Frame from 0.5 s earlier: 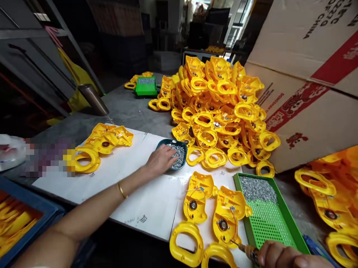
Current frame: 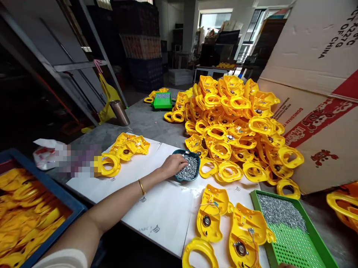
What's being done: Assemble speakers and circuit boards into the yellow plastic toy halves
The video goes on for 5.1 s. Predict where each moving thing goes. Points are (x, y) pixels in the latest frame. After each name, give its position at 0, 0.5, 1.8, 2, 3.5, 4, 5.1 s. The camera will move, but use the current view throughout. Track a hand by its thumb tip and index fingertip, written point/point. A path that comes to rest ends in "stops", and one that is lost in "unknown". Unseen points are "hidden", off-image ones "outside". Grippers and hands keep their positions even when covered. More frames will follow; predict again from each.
electric screwdriver: hidden outside (243, 256) (243, 249) (254, 260) (247, 257) hidden
yellow toy half with speaker: (209, 220) (209, 220) (202, 220) (201, 218) (205, 223) stops
left hand: (188, 162)/(189, 164) (209, 245)/(208, 242) outside/(199, 251) outside/(201, 262) (180, 175)/(179, 166) (182, 168)/(179, 162) (198, 247)/(204, 228)

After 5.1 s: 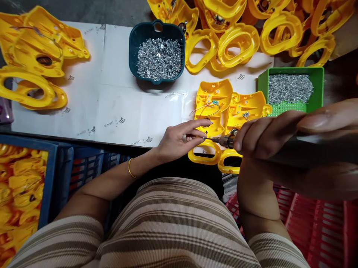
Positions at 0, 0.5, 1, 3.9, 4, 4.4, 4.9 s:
electric screwdriver: hidden (296, 145) hidden outside stops
blue hot glue gun: (324, 160) (324, 160) (324, 160) outside outside (281, 195) (271, 187)
yellow toy half with speaker: (242, 119) (242, 119) (242, 119) (242, 119) (242, 119) (214, 147) (206, 140)
yellow toy half with speaker: (210, 118) (210, 118) (210, 116) (202, 103) stops
left hand: (202, 139)/(209, 123) (204, 139)/(215, 125) (205, 166)/(215, 151) unknown

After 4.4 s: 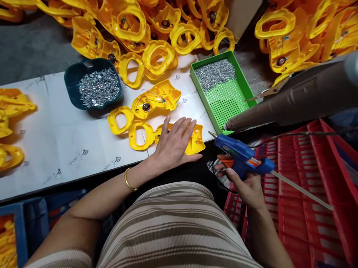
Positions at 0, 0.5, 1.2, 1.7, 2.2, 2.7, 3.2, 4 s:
blue hot glue gun: (242, 155) (231, 151) (232, 151) (231, 150) (232, 151) (243, 142) (218, 117) (214, 115)
left hand: (200, 151)/(195, 120) (197, 147)/(191, 116) (196, 146)/(191, 117) (197, 147)/(192, 117) (196, 147)/(191, 117) (194, 140)/(186, 111) (186, 114)/(181, 83) (187, 116)/(182, 84)
right hand: (226, 167)/(222, 159) (222, 162)/(217, 160) (221, 162)/(222, 168) (220, 161)/(226, 173) (221, 165)/(232, 178) (223, 154)/(219, 152) (207, 127)/(206, 127) (204, 126)/(204, 129)

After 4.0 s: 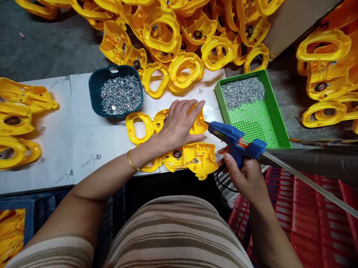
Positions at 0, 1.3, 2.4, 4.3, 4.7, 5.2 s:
blue hot glue gun: (235, 141) (239, 143) (237, 140) (290, 125) stops
left hand: (204, 135)/(203, 103) (202, 135)/(205, 102) (203, 136)/(206, 102) (176, 175)/(163, 142) (173, 169)/(162, 143) (171, 163)/(162, 143)
right hand: (224, 154)/(221, 153) (224, 155)/(221, 160) (223, 153)/(225, 163) unknown

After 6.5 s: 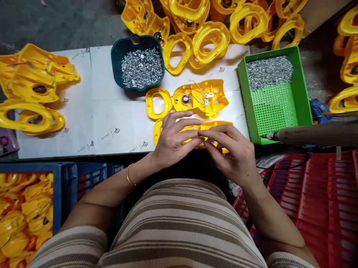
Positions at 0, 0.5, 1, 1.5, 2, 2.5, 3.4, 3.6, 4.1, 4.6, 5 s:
yellow toy half with speaker: (196, 135) (199, 141) (198, 140) (199, 140) (194, 140) (199, 141) (198, 142) (198, 142) (197, 141) (191, 144) (183, 152)
left hand: (202, 136)/(202, 135) (234, 144)/(229, 140) (229, 143)/(229, 141) (231, 138)/(229, 138) (228, 141)/(228, 141) (227, 146)/(232, 144) (228, 143)/(223, 143) (229, 142)/(224, 144) (228, 143)/(224, 144) (221, 147)/(218, 148) (212, 152)/(211, 154)
right hand: (207, 140)/(200, 131) (237, 139)/(237, 137) (240, 135)/(240, 133) (244, 142)/(243, 137) (222, 147)/(224, 150) (237, 147)/(235, 152) (239, 150)/(236, 139) (233, 149)/(228, 137) (231, 151)/(228, 137) (228, 149)/(216, 140) (217, 153)/(209, 147)

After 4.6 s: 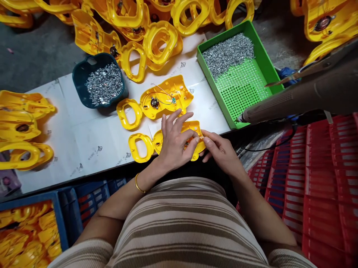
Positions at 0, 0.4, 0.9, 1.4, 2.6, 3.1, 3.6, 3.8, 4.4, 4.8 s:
yellow toy half with speaker: (171, 142) (162, 152) (155, 152) (158, 144) (156, 137) stops
yellow toy half with speaker: (159, 100) (159, 100) (159, 100) (159, 100) (165, 105) stops
left hand: (197, 138)/(196, 140) (185, 145)/(187, 147) (181, 141)/(183, 126) (181, 129)/(181, 118) (189, 88)/(192, 85) (185, 91)/(185, 96) (187, 94)/(186, 100) stops
right hand: (200, 139)/(194, 132) (189, 146)/(186, 141) (178, 141)/(179, 135) (183, 121)/(183, 112) (190, 75)/(191, 80) (203, 81)/(199, 80) (194, 97)/(192, 94) (195, 100)/(191, 94) (194, 100)/(191, 93) (187, 89)/(186, 96)

